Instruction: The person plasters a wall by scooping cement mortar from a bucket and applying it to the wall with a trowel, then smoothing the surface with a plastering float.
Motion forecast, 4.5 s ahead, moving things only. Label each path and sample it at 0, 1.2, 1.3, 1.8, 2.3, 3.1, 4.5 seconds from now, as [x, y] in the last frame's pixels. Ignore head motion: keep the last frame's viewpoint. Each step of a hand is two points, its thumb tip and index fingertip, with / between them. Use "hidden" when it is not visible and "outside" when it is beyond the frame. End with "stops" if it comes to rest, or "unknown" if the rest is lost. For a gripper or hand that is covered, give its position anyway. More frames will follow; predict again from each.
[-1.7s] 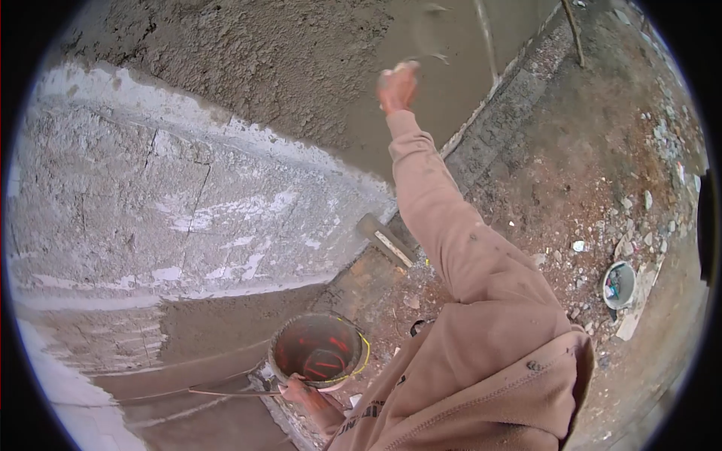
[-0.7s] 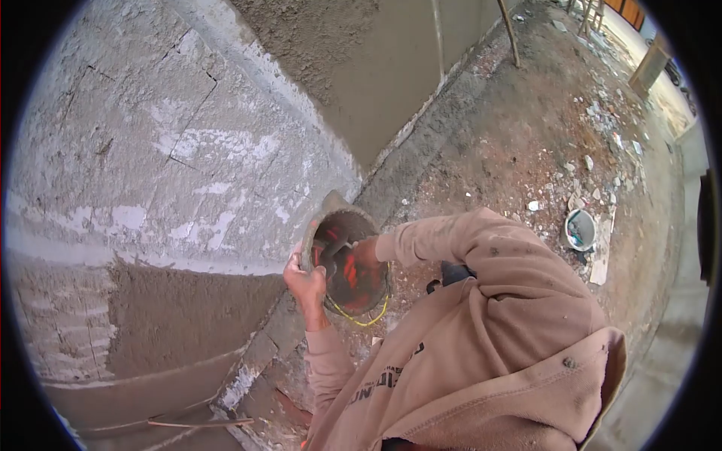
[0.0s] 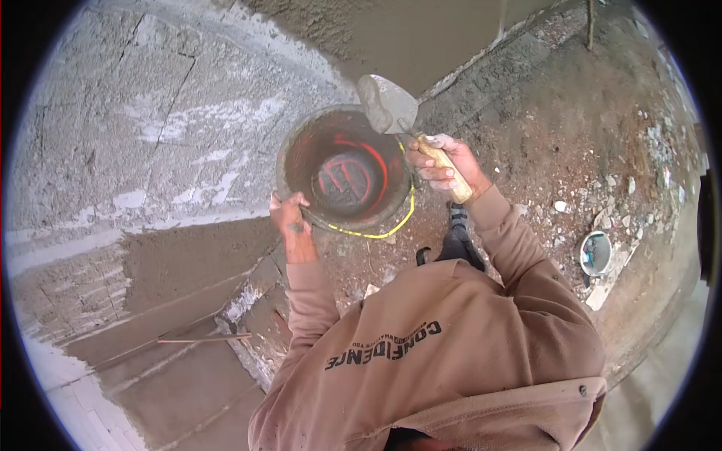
red mortar bucket with yellow handle: [345, 171] [354, 240] [352, 257] [364, 273] [319, 226] [363, 244] [568, 133]
pointed steel trowel with wooden handle: [413, 133] [347, 240] [353, 249] [381, 297] [428, 58] hidden [314, 282]
left hand: [299, 197]/[286, 187] [328, 267]/[318, 258] [325, 277]/[315, 268] [337, 274]/[333, 255] [285, 263]/[272, 259] [350, 248]/[345, 256] [317, 282]/[318, 284]
right hand: [433, 139]/[421, 148] [372, 253]/[373, 247] [397, 276]/[398, 269] [370, 298]/[374, 305] [417, 138]/[399, 111] [480, 210]/[483, 206] [368, 177]/[374, 171]

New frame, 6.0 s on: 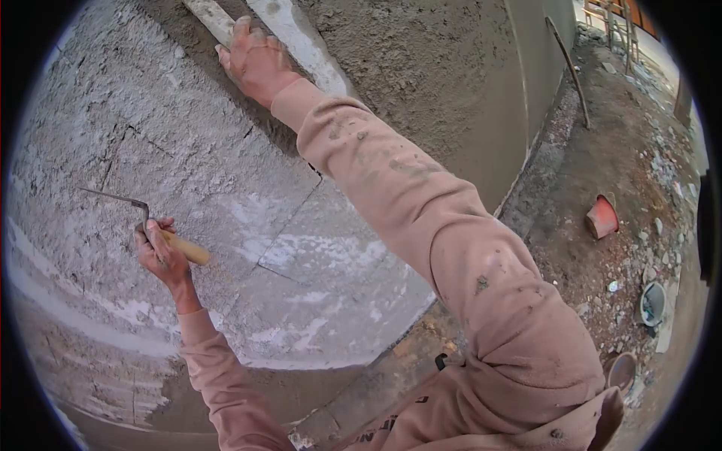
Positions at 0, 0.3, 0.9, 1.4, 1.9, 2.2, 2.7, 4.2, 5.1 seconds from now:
pointed steel trowel with wooden handle: [147, 219] [120, 213] [121, 206] [120, 209] [119, 212] [121, 212] [121, 216] [122, 212] [115, 218]
rectangular plastering float with white handle: [243, 56] [310, 70] [321, 77] [341, 87] [361, 86] [321, 48] [372, 90] [405, 105] [420, 110]
left hand: [148, 222]/[159, 223] [125, 208]/[132, 205] [123, 208]/[128, 206] [123, 209]/[126, 206] [126, 208]/[125, 208] [127, 207]/[125, 206] [122, 210]/[126, 209] [125, 206]/[129, 205] [117, 213]/[120, 213]
right hand: [224, 55]/[251, 27] [304, 69]/[330, 54] [315, 73]/[338, 57] [335, 82]/[356, 74] [360, 77]/[378, 73] [316, 31]/[344, 18] [374, 70]/[394, 66] [408, 93]/[424, 94] [427, 92]/[438, 97]

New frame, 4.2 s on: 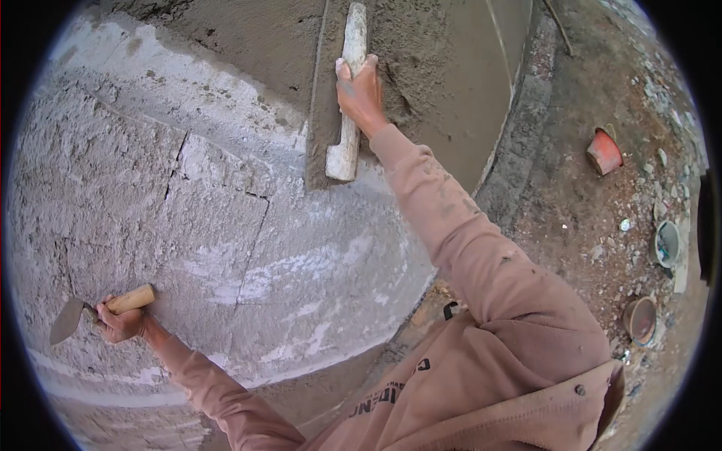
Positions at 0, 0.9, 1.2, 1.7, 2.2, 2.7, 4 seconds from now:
rectangular plastering float with white handle: [344, 81] [369, 78] [369, 117] [332, 52] [258, 116] [316, 159] [323, 140]
right hand: [341, 67]/[365, 61] [370, 57]/[388, 57] [366, 112]/[388, 102] [320, 35]/[348, 22] [253, 133]/[275, 109] [333, 188]/[349, 168] [334, 161]/[351, 147]

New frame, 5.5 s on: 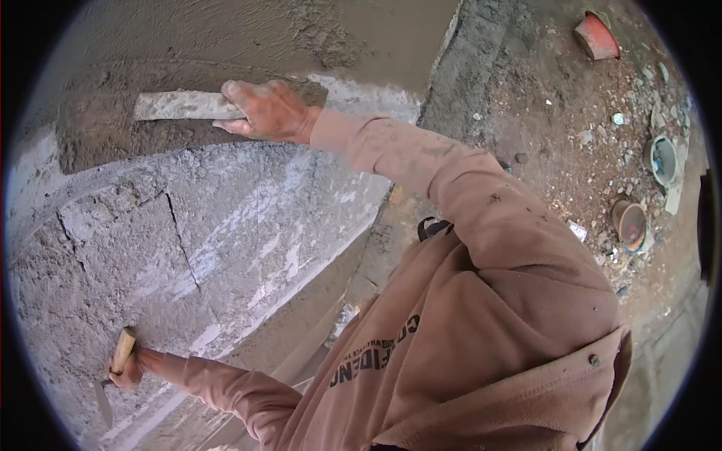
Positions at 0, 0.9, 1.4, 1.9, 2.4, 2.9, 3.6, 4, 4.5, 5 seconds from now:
pointed steel trowel with wooden handle: [113, 377] [108, 369] [110, 373] [109, 374] [106, 372] [109, 370] [118, 358] [117, 354] [118, 355] [110, 373]
rectangular plastering float with white handle: [194, 113] [134, 126] [224, 7] [323, 41] [341, 75] [217, 111] [354, 112] [302, 139] [349, 133] [66, 84]
left hand: [108, 373]/[104, 362] [104, 360]/[106, 363] [107, 371]/[106, 361] [107, 373]/[103, 361] [103, 367]/[105, 360] [106, 367]/[105, 360] [106, 348]/[107, 343] [110, 347]/[111, 342] [108, 350]/[108, 346] [108, 364]/[107, 365]
right hand: [221, 130]/[231, 98] [148, 144]/[156, 102] [205, 4]/outside [319, 23]/[325, 30] [338, 68]/[342, 74] [205, 121]/[237, 79] [360, 98]/[359, 104] [300, 149]/[319, 131] [349, 126]/[349, 130] [76, 102]/[89, 60]

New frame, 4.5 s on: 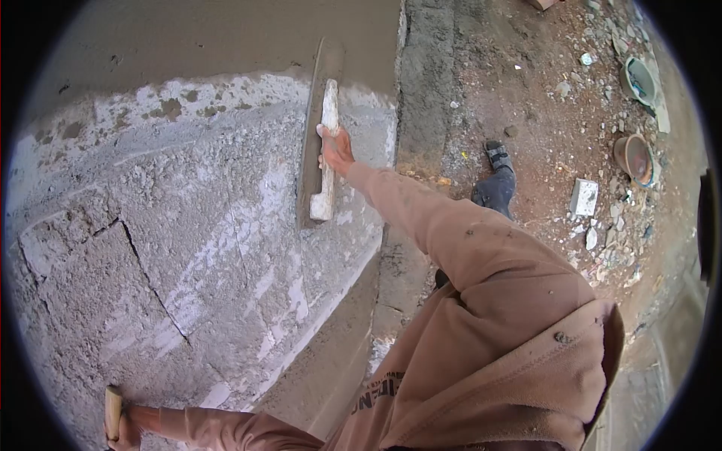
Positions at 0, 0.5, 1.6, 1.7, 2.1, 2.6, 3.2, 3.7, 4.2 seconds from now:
pointed steel trowel with wooden handle: [113, 418] [107, 437] [108, 434] [109, 433] [110, 435] [105, 433] [118, 434] stops
rectangular plastering float with white handle: [323, 135] hidden outside outside outside [168, 35] outside outside hidden
left hand: [100, 413]/[101, 408] [103, 428]/[103, 428] [101, 424]/[106, 425] [103, 425]/[108, 427] [104, 430]/[105, 423] [103, 431]/[103, 425] [112, 435]/[110, 428] [106, 432]/[108, 432] [105, 417]/[107, 427]

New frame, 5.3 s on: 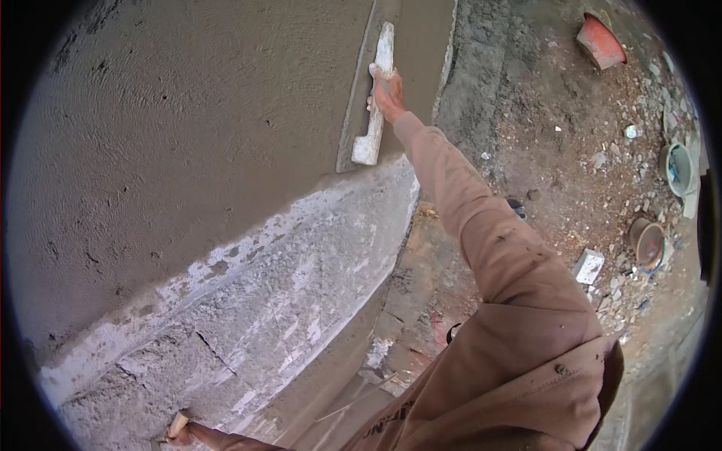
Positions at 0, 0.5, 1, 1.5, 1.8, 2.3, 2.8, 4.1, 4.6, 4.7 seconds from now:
pointed steel trowel with wooden handle: [171, 433] [181, 420] [172, 423] [316, 357] [357, 314] [454, 193] hidden hidden hidden hidden
rectangular plastering float with white handle: [370, 86] [360, 91] [192, 252] [583, 294] [600, 291] [622, 287] [656, 129] hidden hidden hidden
left hand: [161, 421]/[162, 425] [158, 408]/[159, 412] [168, 418]/[169, 420] [324, 357]/[329, 355] [427, 342]/[424, 343] [466, 208]/[456, 211] [522, 147]/[513, 148] unknown
right hand: [372, 66]/[376, 74] [356, 89]/[369, 87] [248, 290]/[248, 256] [575, 289]/[578, 281] [578, 362]/[580, 361] [622, 299]/[623, 297] [659, 140]/[658, 140] unknown

